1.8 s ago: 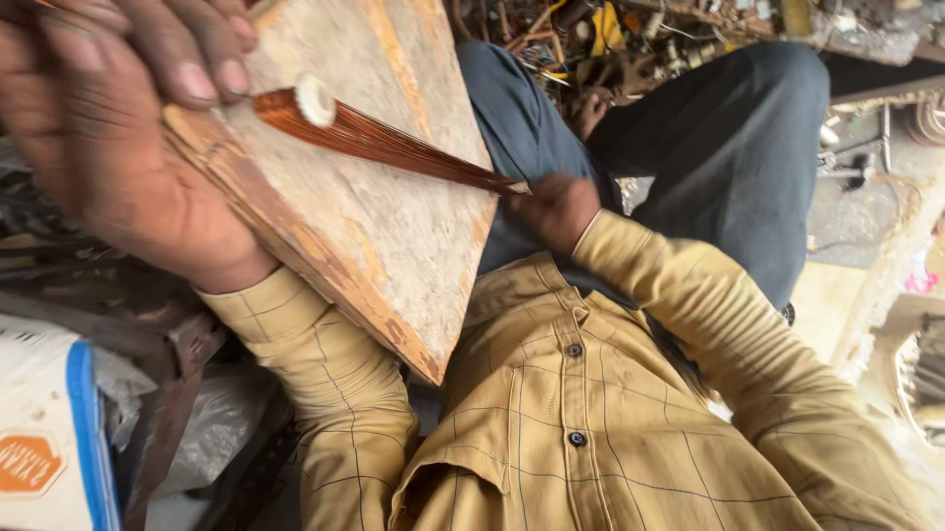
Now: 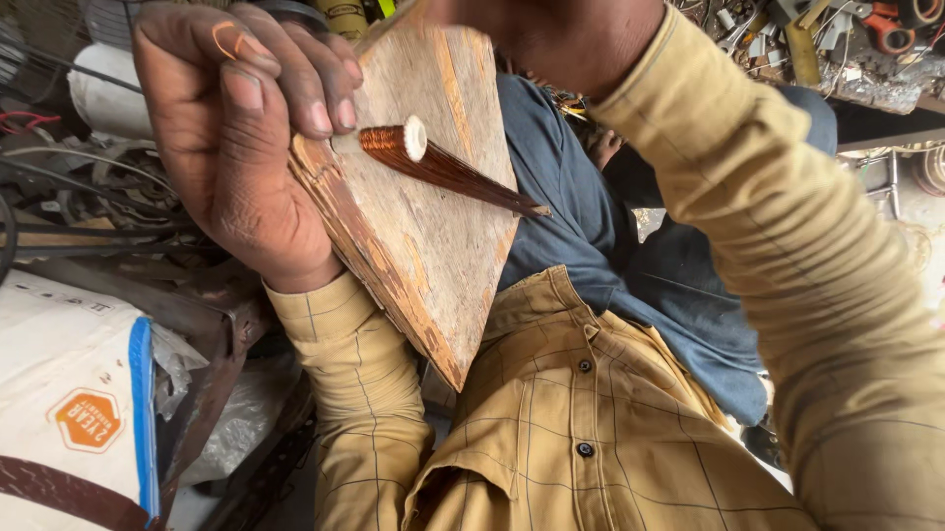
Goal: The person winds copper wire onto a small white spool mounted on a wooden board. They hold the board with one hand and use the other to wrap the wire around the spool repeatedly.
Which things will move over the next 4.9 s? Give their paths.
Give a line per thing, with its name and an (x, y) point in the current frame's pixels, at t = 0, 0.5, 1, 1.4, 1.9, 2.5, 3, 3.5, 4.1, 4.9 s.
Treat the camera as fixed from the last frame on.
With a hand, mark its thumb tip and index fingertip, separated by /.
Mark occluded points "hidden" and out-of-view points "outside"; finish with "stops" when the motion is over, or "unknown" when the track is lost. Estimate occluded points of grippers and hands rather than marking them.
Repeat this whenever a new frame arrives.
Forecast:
wooden winding board with white spool: (421, 192) (416, 186) (436, 192) (428, 181) (423, 195) (454, 200) (432, 187) (424, 191) (452, 201) (445, 200)
copper wire coil: (450, 170) (435, 159) (447, 180) (446, 167) (435, 181) (475, 182) (453, 170) (438, 177) (456, 188) (450, 187)
left hand: (246, 69)/(260, 71) (208, 54)/(224, 40) (240, 74)/(258, 71) (225, 57)/(241, 53) (230, 73)/(240, 71) (294, 90)/(301, 85) (241, 68)/(257, 64) (239, 103)/(251, 95) (274, 94)/(287, 89) (264, 101)/(276, 94)

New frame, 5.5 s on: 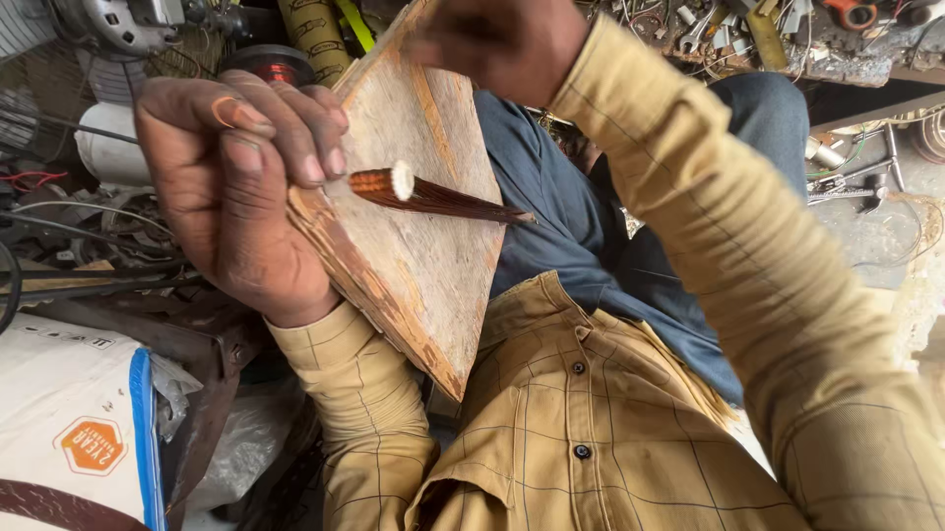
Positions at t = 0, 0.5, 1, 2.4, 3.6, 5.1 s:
wooden winding board with white spool: (413, 214) (390, 210) (378, 214) (418, 259) (419, 224) (403, 221)
copper wire coil: (443, 201) (424, 191) (423, 193) hidden (444, 214) (425, 197)
left hand: (241, 139)/(251, 134) (222, 123)/(233, 110) (192, 132)/(198, 121) (255, 124)/(263, 120) (248, 160)/(261, 149) (220, 124)/(234, 112)
right hand: (433, 57)/(440, 50) (489, 307)/(495, 312) (544, 227)/(543, 222) (390, 187)/(378, 182) (489, 103)/(498, 102) (525, 308)/(517, 297)

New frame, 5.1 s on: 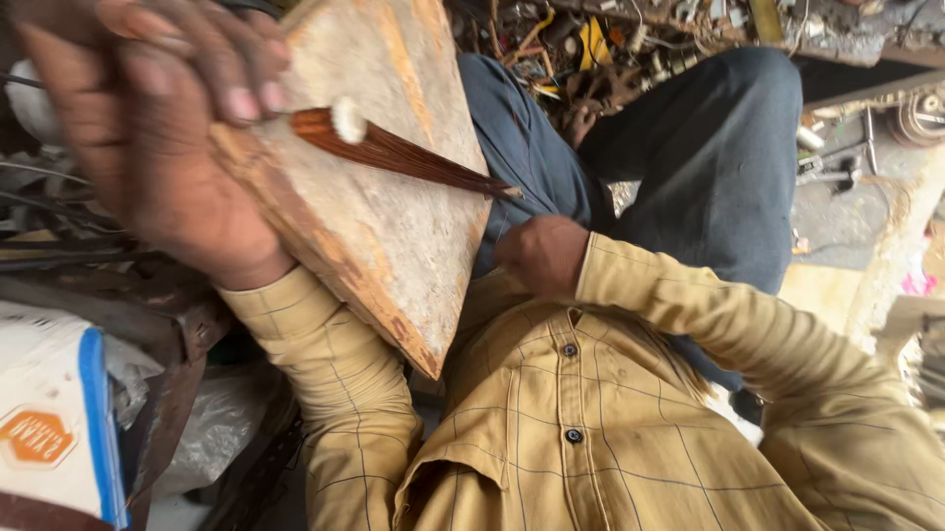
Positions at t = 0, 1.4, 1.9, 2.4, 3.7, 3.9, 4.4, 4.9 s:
wooden winding board with white spool: (376, 177) (674, 111) (668, 173) (629, 167) (668, 147) (670, 152) (636, 153) (637, 151)
copper wire coil: (402, 156) (674, 113) (669, 185) (636, 173) (678, 170) (681, 175) (647, 187) (644, 174)
left hand: (155, 49)/(174, 38) (402, 26)/(430, 32) (448, 191)/(451, 194) (457, 198)/(459, 202) (509, 200)/(507, 199) (500, 200)/(498, 204) (480, 207)/(477, 200) (479, 200)/(481, 197)
right hand: (504, 279)/(496, 267) (866, 54)/(851, 50) (842, 111)/(838, 103) unknown

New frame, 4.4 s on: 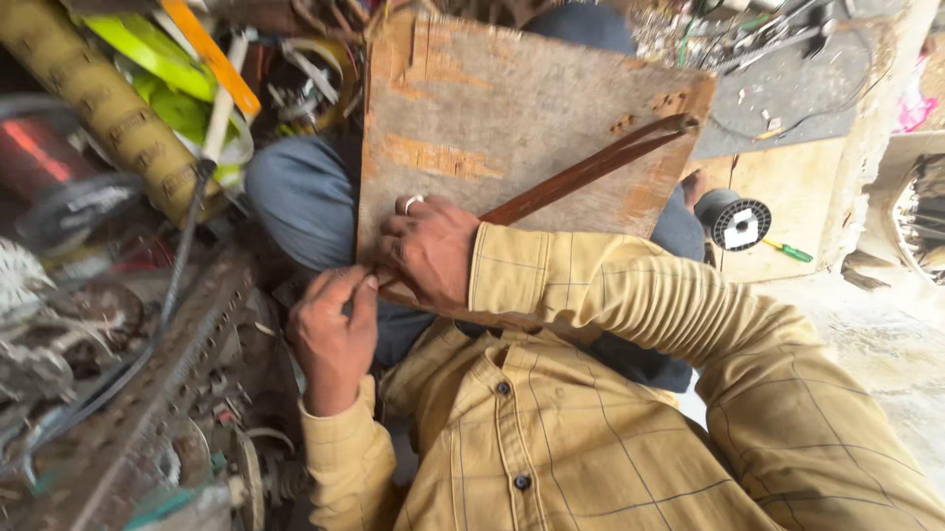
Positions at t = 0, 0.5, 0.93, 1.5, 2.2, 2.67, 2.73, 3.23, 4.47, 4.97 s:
wooden winding board with white spool: (524, 155) (524, 153) (520, 173) (516, 173) (511, 182) (511, 182) (513, 183) (513, 181) stops
copper wire coil: (546, 192) (540, 177) (529, 192) stops
left hand: (369, 276)/(363, 269) (370, 261)/(370, 257) (376, 259)/(375, 254) (371, 263)/(372, 259) (367, 266)/(369, 257) (370, 262)/(371, 256) (369, 261)/(372, 255) (372, 260)/(374, 254) stops
right hand: (385, 285)/(386, 255) (397, 262)/(389, 246) (494, 328)/(480, 298) (791, 102)/(788, 97) outside outside outside outside unknown

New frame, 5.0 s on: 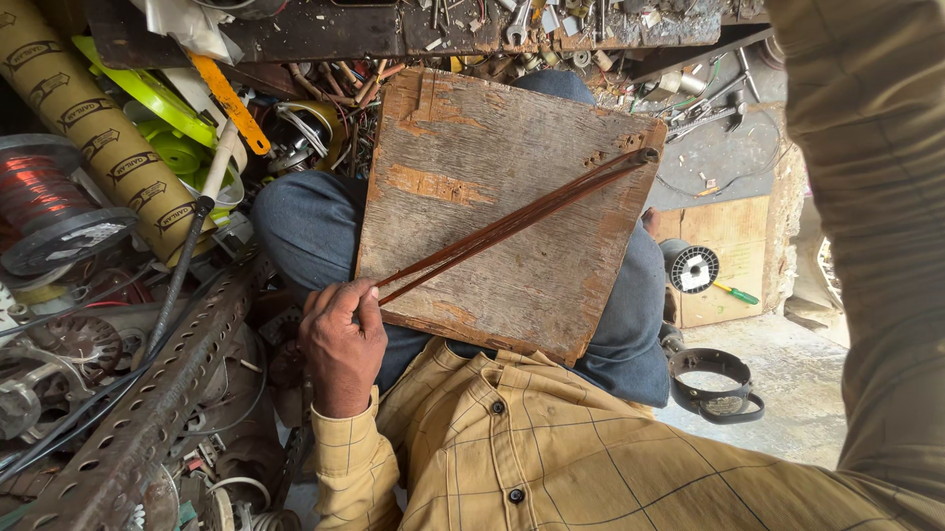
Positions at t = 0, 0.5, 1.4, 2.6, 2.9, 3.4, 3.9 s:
wooden winding board with white spool: (502, 211) (505, 212) (507, 206) (501, 258) (534, 273) (495, 281) (514, 276)
copper wire coil: (511, 224) (513, 219) (514, 209) (468, 241) (550, 195) (468, 252) (468, 254)
short white string: hidden hidden (758, 189) (586, 165) stops
left hand: (368, 286)/(370, 281) (375, 282)/(376, 277) (378, 274)/(377, 271) (383, 270)/(381, 272) (385, 276)/(379, 274) (383, 279)/(374, 276) (324, 311)/(326, 311)

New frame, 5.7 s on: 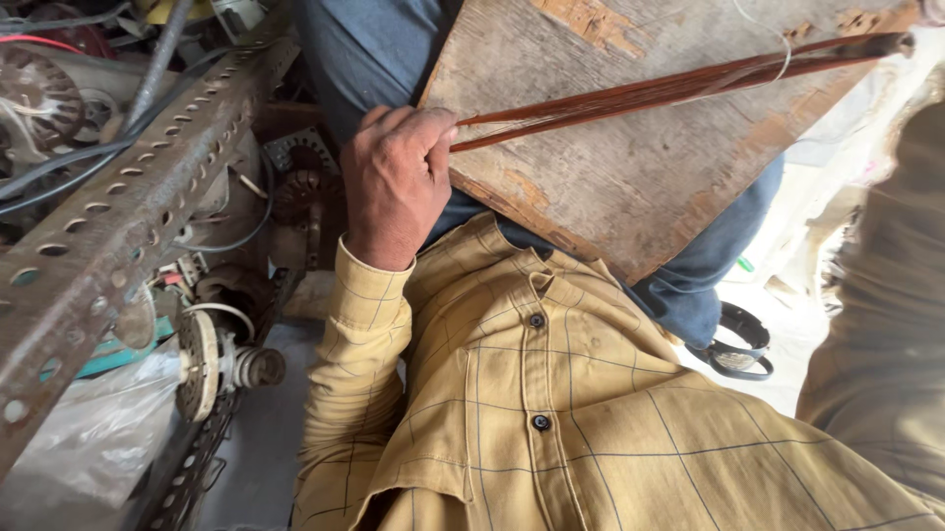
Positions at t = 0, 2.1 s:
wooden winding board with white spool: (642, 96) (627, 60)
copper wire coil: (664, 91) (639, 94)
right hand: (750, 23)/outside outside

